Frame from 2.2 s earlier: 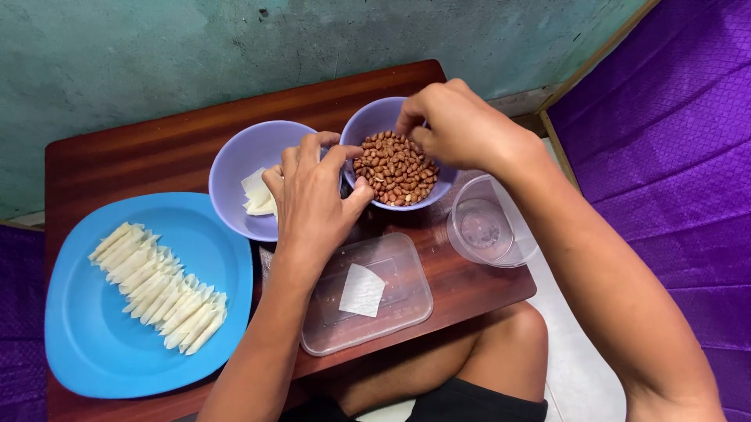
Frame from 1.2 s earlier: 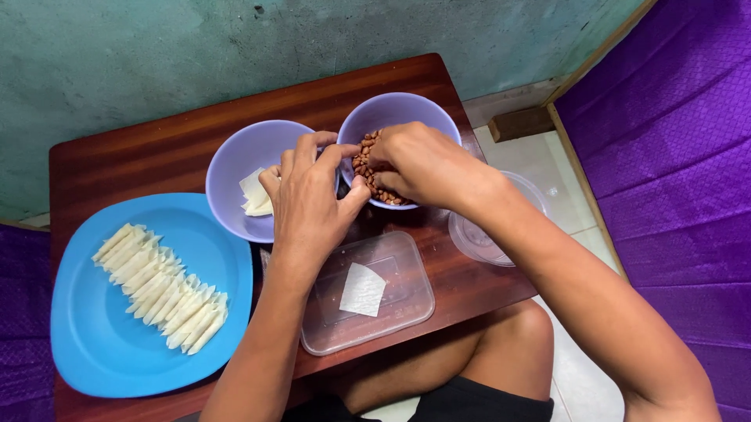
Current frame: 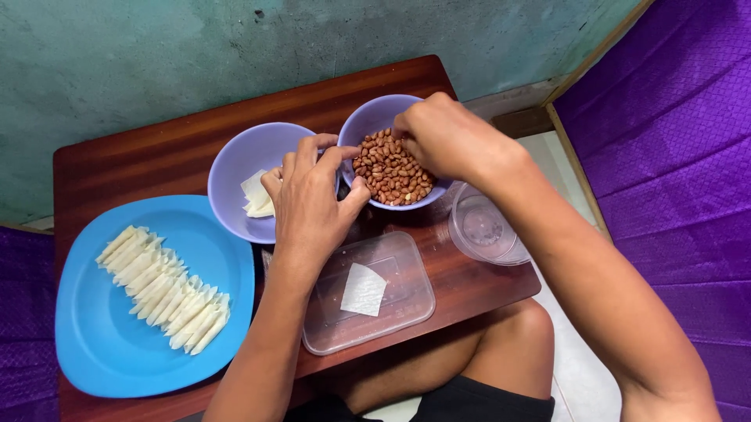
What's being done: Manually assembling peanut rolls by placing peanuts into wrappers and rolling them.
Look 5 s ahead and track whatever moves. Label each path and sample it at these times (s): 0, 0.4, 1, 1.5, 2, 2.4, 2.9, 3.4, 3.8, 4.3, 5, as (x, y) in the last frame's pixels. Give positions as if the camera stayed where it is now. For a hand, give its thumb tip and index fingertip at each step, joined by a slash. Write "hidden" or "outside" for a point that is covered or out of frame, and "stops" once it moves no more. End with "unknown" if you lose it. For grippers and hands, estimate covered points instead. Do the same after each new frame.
right hand: (411, 143)/(406, 141) (420, 133)/(411, 132) (426, 117)/(405, 108) (407, 151)/(410, 146) (385, 178)/(376, 161) (411, 188)/(400, 140) (420, 137)/(401, 113) (409, 176)/(402, 177) (410, 164)/(403, 159) (409, 157)/(392, 148) (430, 119)/(409, 124)

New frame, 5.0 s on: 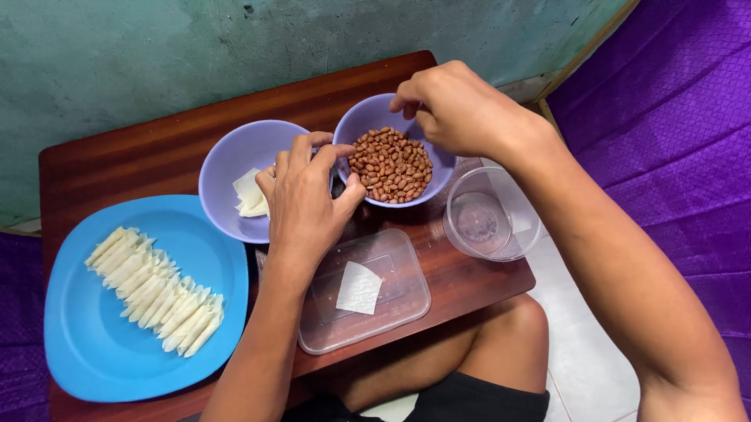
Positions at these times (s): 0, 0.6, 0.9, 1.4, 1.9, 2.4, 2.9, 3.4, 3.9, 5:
pinch of brown peanuts: hidden hidden hidden hidden hidden (374, 307) (354, 314) hidden hidden hidden
left hand: (354, 181)/(350, 154) (354, 181)/(349, 153) (353, 182)/(348, 154) (353, 184)/(348, 155) (352, 183)/(346, 155) (355, 289)/(354, 275) (351, 319)/(352, 314) (351, 319)/(351, 315) (356, 315)/(352, 312) (354, 315)/(351, 307)
right hand: (422, 114)/(400, 119) (386, 146)/(396, 142) (386, 148)/(396, 144) (380, 147)/(388, 140) (397, 142)/(395, 145) (389, 317)/(376, 309) (363, 316)/(359, 316) (364, 310)/(359, 309) stops

